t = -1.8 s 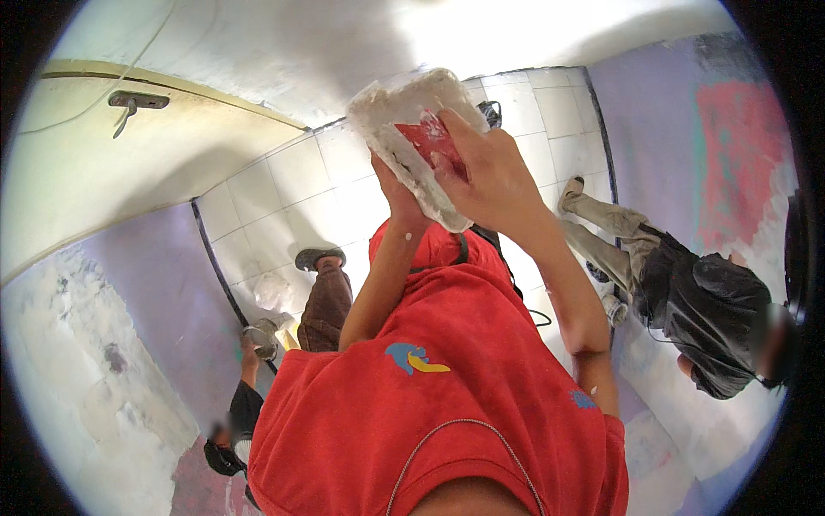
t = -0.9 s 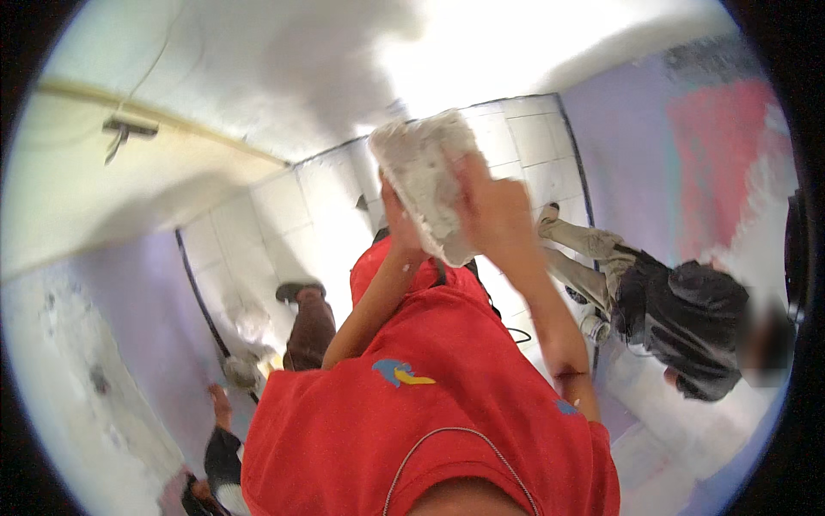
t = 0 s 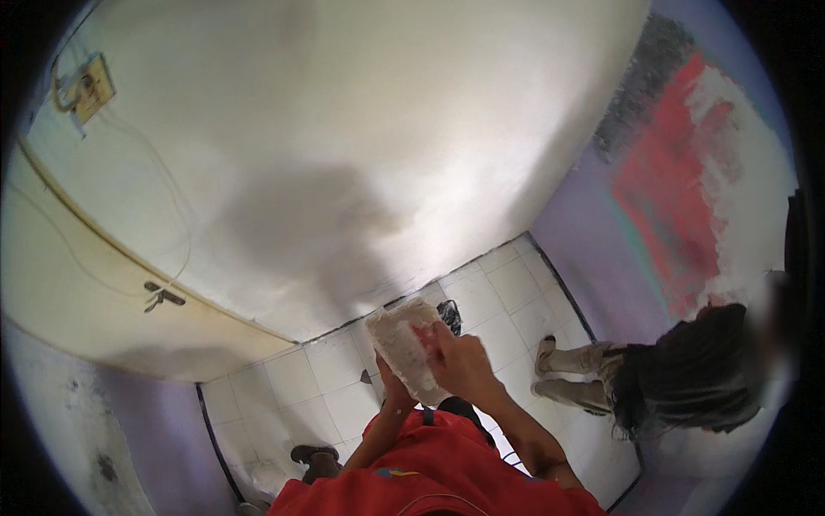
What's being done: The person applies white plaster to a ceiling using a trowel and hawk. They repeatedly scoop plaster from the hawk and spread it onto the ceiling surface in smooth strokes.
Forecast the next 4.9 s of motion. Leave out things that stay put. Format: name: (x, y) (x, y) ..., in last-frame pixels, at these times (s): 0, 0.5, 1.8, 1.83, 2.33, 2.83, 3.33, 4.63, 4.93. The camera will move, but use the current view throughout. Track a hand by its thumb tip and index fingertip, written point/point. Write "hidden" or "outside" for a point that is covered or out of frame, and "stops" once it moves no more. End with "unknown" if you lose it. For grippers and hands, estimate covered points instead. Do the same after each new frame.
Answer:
plaster-coated rectangular plastic tub: (411, 347) (410, 343) (378, 383) (379, 385) (377, 381) (367, 374) (382, 380) (362, 378) (359, 378)
red plastic putty scraper: (427, 341) (418, 344) (376, 393) (372, 395) (373, 372) (364, 380) (373, 381) (382, 369) (360, 387)
left hand: (374, 346)/(402, 325) (380, 345)/(399, 334) (347, 386)/(368, 368) (350, 386)/(370, 368) (345, 380)/(368, 358) (332, 379)/(355, 354) (339, 377)/(360, 359) (329, 380)/(352, 356) (327, 386)/(347, 361)
right hand: (433, 350)/(435, 331) (422, 353)/(420, 324) (381, 398)/(376, 370) (378, 405)/(370, 378) (385, 382)/(380, 362) (377, 393)/(370, 372) (381, 391)/(372, 371) (387, 382)/(382, 358) (370, 400)/(363, 377)

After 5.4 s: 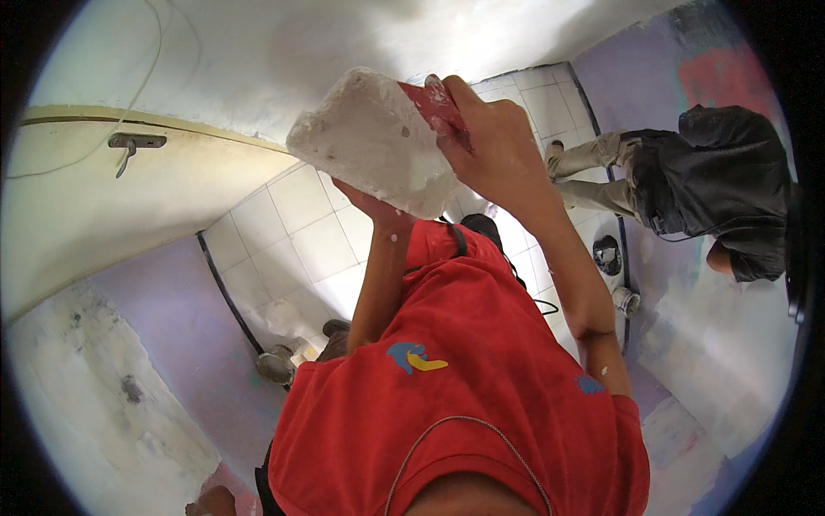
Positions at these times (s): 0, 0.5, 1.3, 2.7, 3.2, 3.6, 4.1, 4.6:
plaster-coated rectangular plastic tub: (374, 142) (411, 146) (424, 172) (425, 161) (405, 150) (410, 149) (430, 162) (424, 152)
red plastic putty scraper: (432, 107) (522, 105) (523, 123) (461, 139) (483, 150) (482, 147) (506, 115) (577, 90)
left hand: (325, 168)/(351, 123) (365, 137)/(416, 103) (384, 155)/(426, 125) (366, 157)/(394, 124) (346, 155)/(366, 124) (350, 147)/(375, 117) (369, 150)/(399, 120) (370, 144)/(397, 115)
right hand: (440, 127)/(440, 95) (532, 121)/(551, 106) (537, 130)/(553, 107) (477, 144)/(486, 114) (504, 140)/(508, 135) (504, 136)/(501, 120) (527, 111)/(522, 100) (601, 108)/(598, 96)

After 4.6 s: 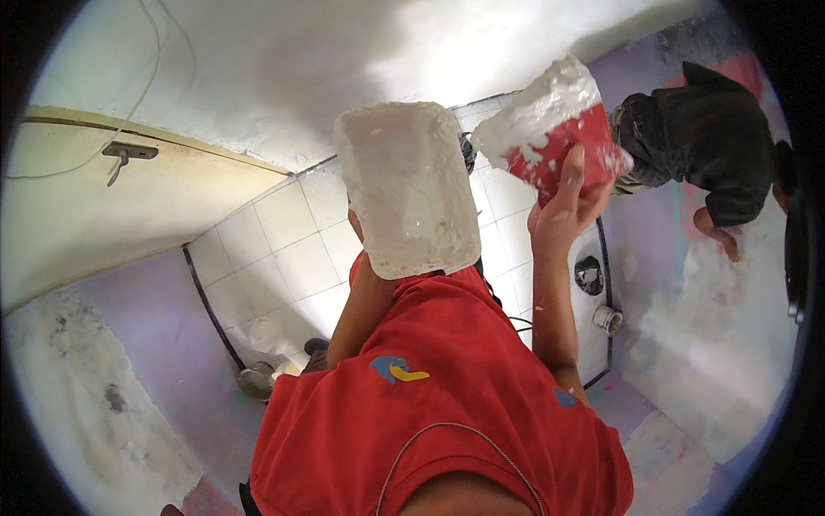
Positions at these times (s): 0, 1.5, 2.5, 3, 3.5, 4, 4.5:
plaster-coated rectangular plastic tub: (407, 187) (391, 161) (374, 153) (372, 153) hidden hidden hidden
red plastic putty scraper: (557, 135) (486, 150) (470, 161) (475, 174) (486, 171) (546, 147) (501, 176)
left hand: (357, 177)/(383, 151) (329, 170)/(354, 141) (315, 169)/(334, 136) (315, 171)/(335, 134) unknown
right hand: (578, 154)/(578, 140) (474, 156)/(479, 136) (460, 172)/(462, 142) (484, 185)/(473, 157) (501, 188)/(495, 168) (568, 143)/(551, 113) (515, 166)/(496, 147)

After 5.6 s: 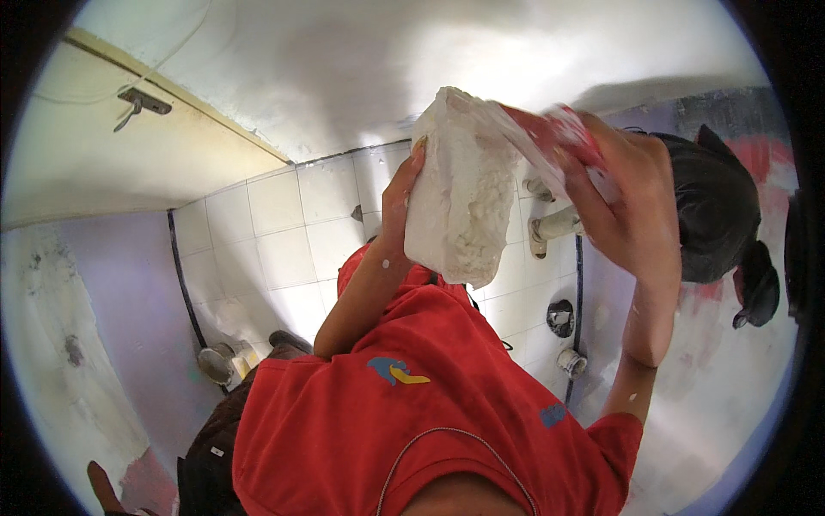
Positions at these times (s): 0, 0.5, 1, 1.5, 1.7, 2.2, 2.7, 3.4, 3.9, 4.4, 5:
plaster-coated rectangular plastic tub: (463, 187) (461, 194) (454, 197) (446, 202) (431, 197) (440, 206) (440, 203) (434, 196) (381, 176) (279, 237) (281, 209)
red plastic putty scraper: (548, 139) (515, 140) (506, 130) (471, 112) (453, 164) (460, 129) (441, 179) (471, 130) (481, 165) (270, 213) (254, 178)
left hand: (414, 146)/(458, 132) (415, 147)/(449, 132) (407, 146)/(441, 135) (402, 149)/(433, 139) (389, 155)/(419, 145) (399, 154)/(429, 145) (389, 166)/(420, 153) (379, 159)/(410, 141) (330, 179)/(359, 143) (241, 252)/(252, 198) (240, 236)/(247, 191)
right hand: (562, 164)/(541, 120) (536, 161)/(526, 126) (520, 151)/(507, 113) (502, 134)/(492, 123) (491, 190)/(477, 166) (487, 149)/(474, 139) (474, 197)/(462, 184) (482, 165)/(484, 153) (489, 160)/(496, 132) (284, 224)/(270, 199) (268, 185)/(257, 167)

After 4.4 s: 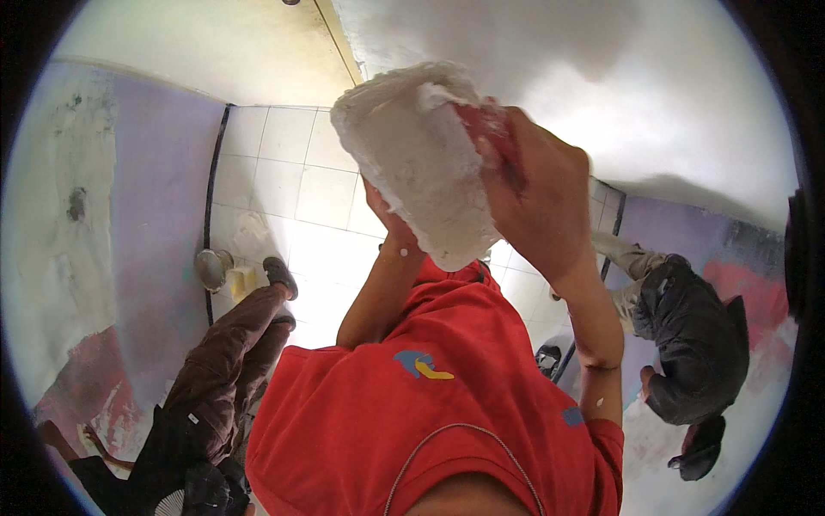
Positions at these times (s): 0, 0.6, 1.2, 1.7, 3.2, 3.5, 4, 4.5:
plaster-coated rectangular plastic tub: (419, 159) (426, 135) (476, 160) (379, 99) (390, 32) (373, 63) (354, 108) (371, 105)
red plastic putty scraper: (481, 129) (459, 91) (525, 130) (403, 54) outside (413, 1) (465, 97) (457, 80)
left hand: (370, 152)/(409, 110) (369, 138)/(398, 101) (427, 154)/(446, 124) (327, 98)/(357, 69) (342, 26)/(371, 9) (322, 55)/(358, 33) (300, 115)/(333, 82) (304, 110)/(341, 79)
right hand: (489, 146)/(489, 117) (472, 105)/(466, 84) (532, 148)/(526, 120) (407, 58)/(403, 43) outside (416, 12)/outside (460, 101)/(480, 95) (454, 82)/(472, 74)

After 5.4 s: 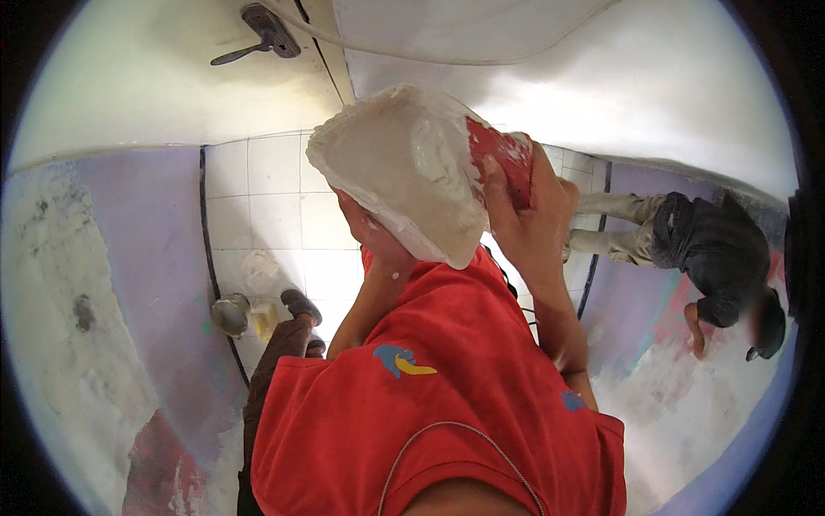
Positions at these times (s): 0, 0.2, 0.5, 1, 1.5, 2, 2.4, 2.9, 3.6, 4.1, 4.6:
plaster-coated rectangular plastic tub: (402, 173) (397, 167) (407, 169) (409, 173) (417, 169) (420, 175) (425, 176) (431, 172) (434, 160) (425, 165) (409, 150)
red plastic putty scraper: (496, 160) (497, 161) (487, 144) (498, 178) (497, 143) (498, 142) (502, 144) (496, 130) (486, 145) (491, 126) (446, 167)
left hand: (332, 187)/(354, 142) (330, 184)/(353, 139) (342, 185)/(367, 140) (353, 182)/(381, 140) (344, 184)/(357, 139) (346, 184)/(361, 144) (351, 177)/(363, 137) (362, 164)/(380, 129) (367, 151)/(384, 117) (355, 167)/(376, 126) (344, 162)/(372, 125)
right hand: (494, 172)/(502, 145) (499, 171)/(507, 143) (483, 158)/(487, 128) (494, 193)/(493, 156) (495, 156)/(502, 129) (499, 154)/(506, 131) (505, 153)/(506, 131) (502, 143)/(502, 115) (495, 159)/(489, 138) (495, 141)/(497, 118) (455, 173)/(449, 148)

